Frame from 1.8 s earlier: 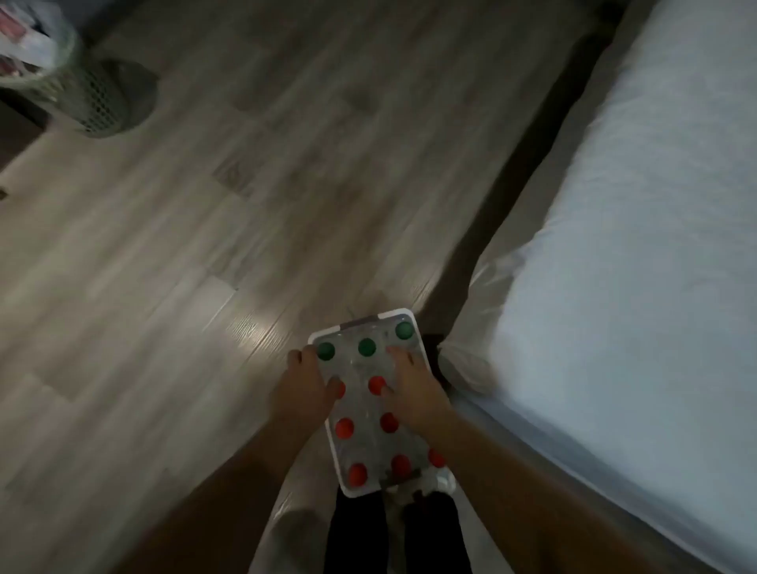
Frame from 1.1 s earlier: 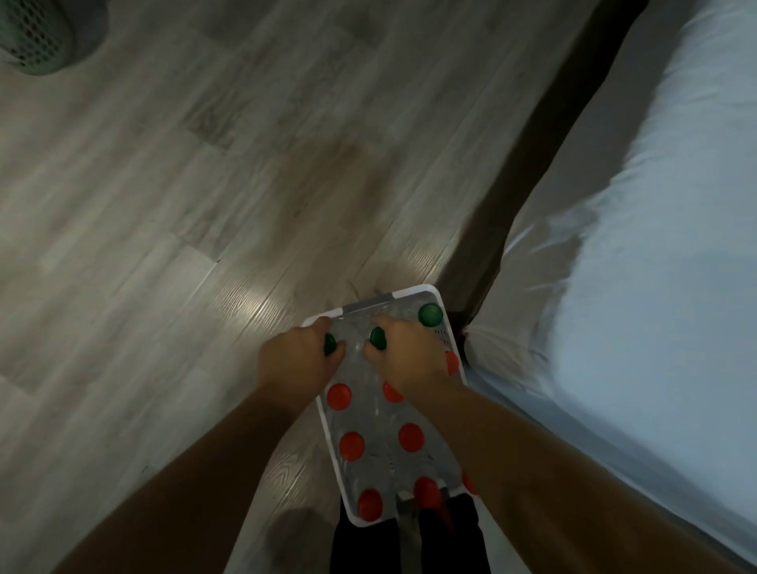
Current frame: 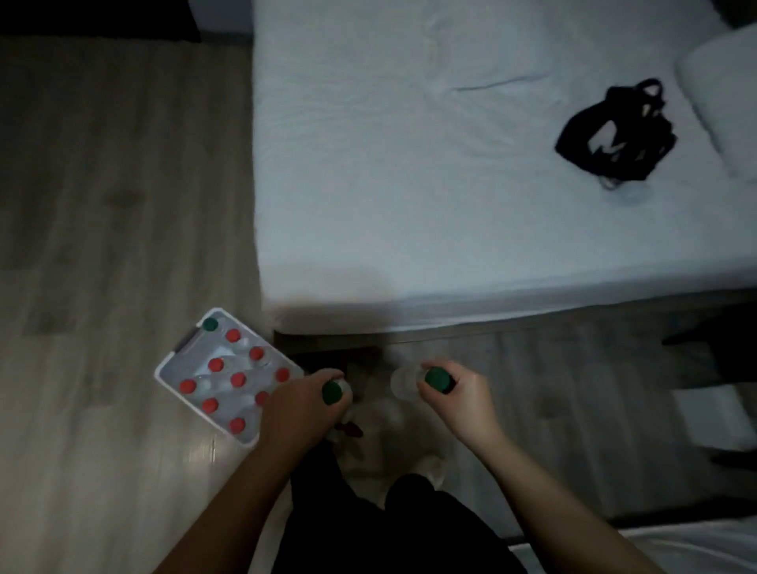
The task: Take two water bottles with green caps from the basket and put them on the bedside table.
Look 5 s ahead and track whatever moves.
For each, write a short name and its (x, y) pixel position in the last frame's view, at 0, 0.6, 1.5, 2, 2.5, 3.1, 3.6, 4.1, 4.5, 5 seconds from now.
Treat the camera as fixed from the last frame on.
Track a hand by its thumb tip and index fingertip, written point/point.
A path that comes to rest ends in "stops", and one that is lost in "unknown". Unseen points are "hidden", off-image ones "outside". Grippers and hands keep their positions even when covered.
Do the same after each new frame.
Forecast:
green-capped water bottle: (337, 392) (651, 417) outside outside outside outside outside outside outside outside
green-capped water bottle: (419, 381) (741, 490) outside outside outside outside outside outside outside outside
left hand: (353, 387)/(344, 367) (701, 426)/(685, 404) outside outside outside outside outside outside outside outside
right hand: (418, 386)/(418, 370) (748, 476)/outside outside outside outside outside outside outside outside outside

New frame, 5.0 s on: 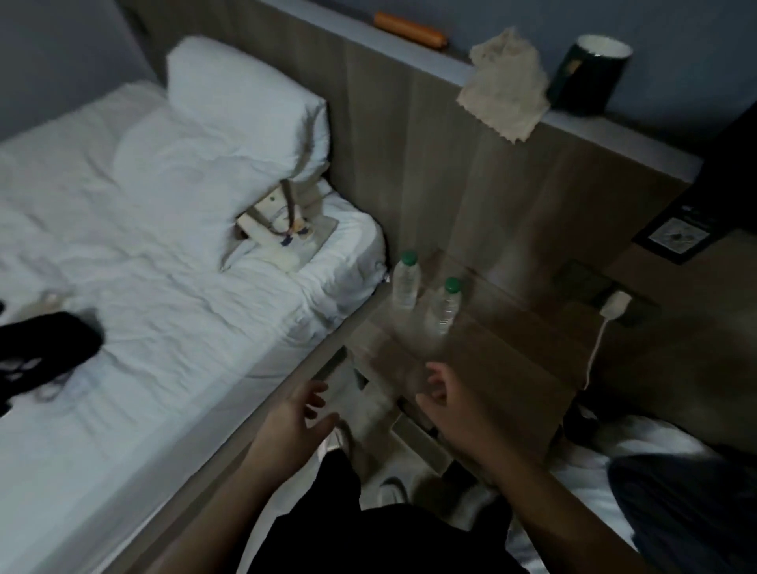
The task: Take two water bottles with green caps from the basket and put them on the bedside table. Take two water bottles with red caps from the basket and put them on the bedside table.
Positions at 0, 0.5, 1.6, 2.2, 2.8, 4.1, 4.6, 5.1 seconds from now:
left hand: (335, 417)/(327, 390) (206, 521)/(169, 480) outside outside unknown
right hand: (416, 393)/(422, 363) (294, 467)/(295, 424) outside outside unknown

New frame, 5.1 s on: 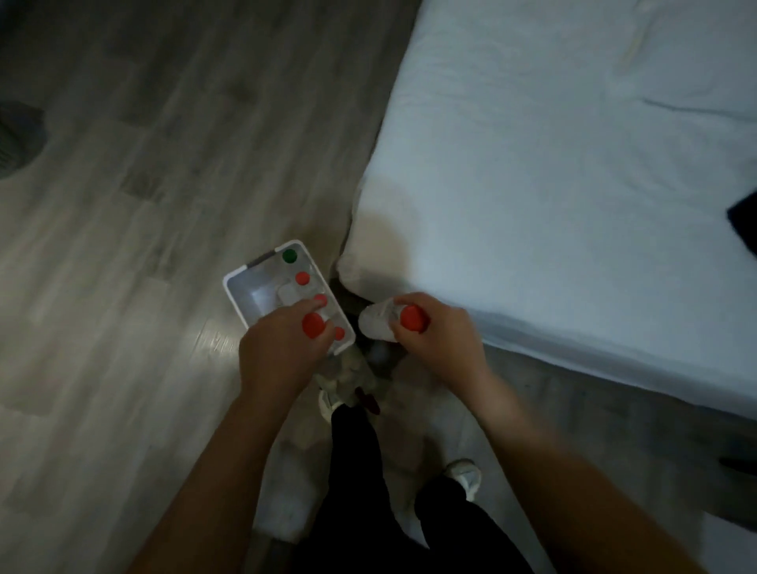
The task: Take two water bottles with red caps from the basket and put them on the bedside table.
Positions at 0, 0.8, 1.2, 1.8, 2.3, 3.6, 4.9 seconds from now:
red-capped water bottle: (315, 325) outside outside outside outside outside outside
red-capped water bottle: (389, 320) outside outside outside outside outside outside
left hand: (332, 316)/(324, 297) outside outside outside outside outside outside
right hand: (391, 321)/(393, 302) outside outside outside outside outside outside

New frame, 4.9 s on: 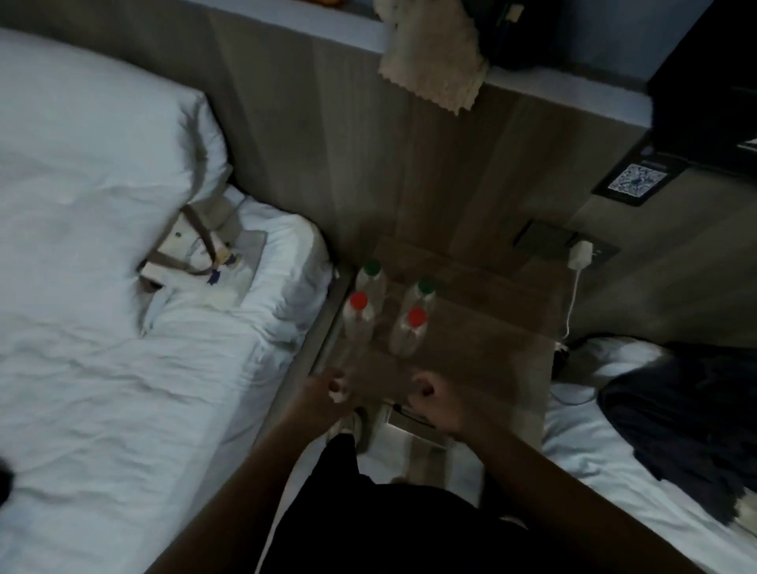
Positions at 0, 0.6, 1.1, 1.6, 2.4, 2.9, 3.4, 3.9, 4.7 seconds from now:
left hand: (355, 403)/(344, 376) outside/(323, 547) outside outside unknown
right hand: (413, 399)/(416, 385) (404, 507)/(394, 482) outside outside outside unknown

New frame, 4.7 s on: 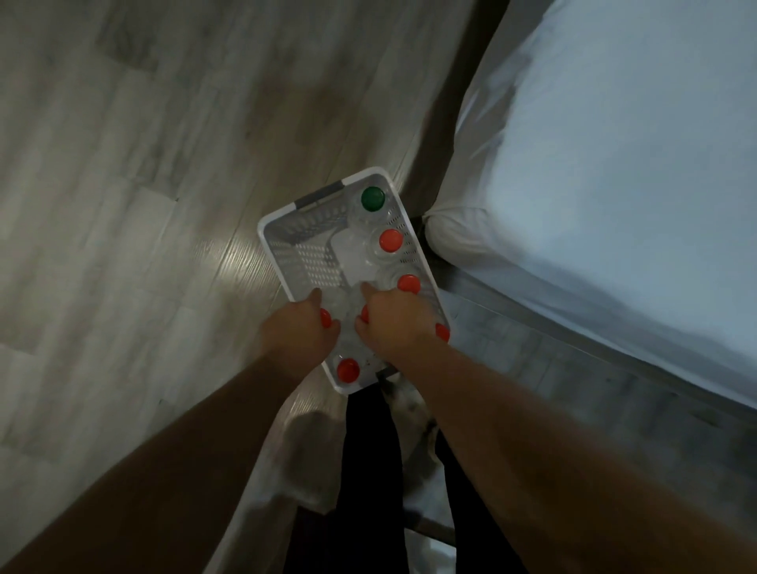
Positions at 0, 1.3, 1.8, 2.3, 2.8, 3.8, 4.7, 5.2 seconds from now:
red-capped water bottle: (325, 318) outside outside outside outside outside outside outside
red-capped water bottle: (365, 315) outside outside outside outside outside outside outside
left hand: (338, 313)/(321, 295) outside outside outside outside outside outside outside
right hand: (362, 309)/(366, 296) outside outside outside outside outside outside outside

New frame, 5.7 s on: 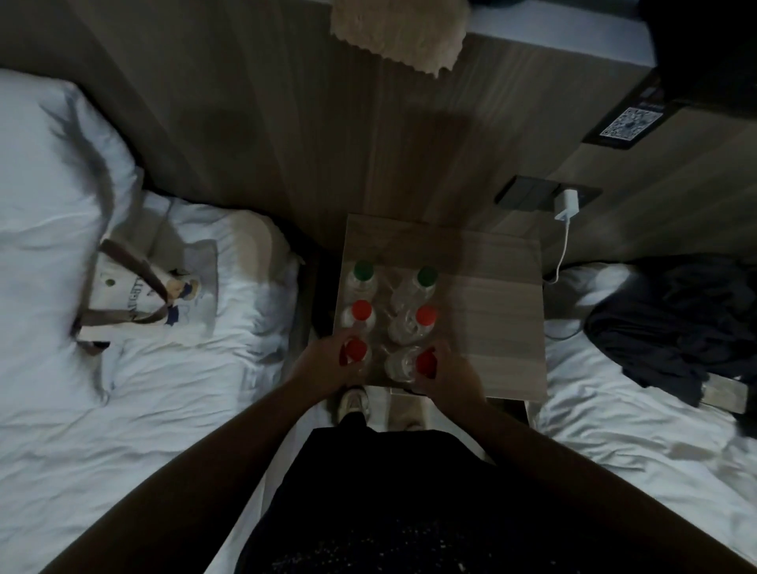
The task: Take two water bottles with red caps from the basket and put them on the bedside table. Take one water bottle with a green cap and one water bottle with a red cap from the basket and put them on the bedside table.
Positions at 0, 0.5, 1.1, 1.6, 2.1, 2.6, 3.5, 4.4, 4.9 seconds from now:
left hand: (368, 364)/(361, 335) (367, 447)/(349, 434) outside outside outside outside outside outside outside
right hand: (408, 372)/(425, 352) (436, 414)/(443, 363) (481, 508)/(460, 470) outside outside outside outside outside outside

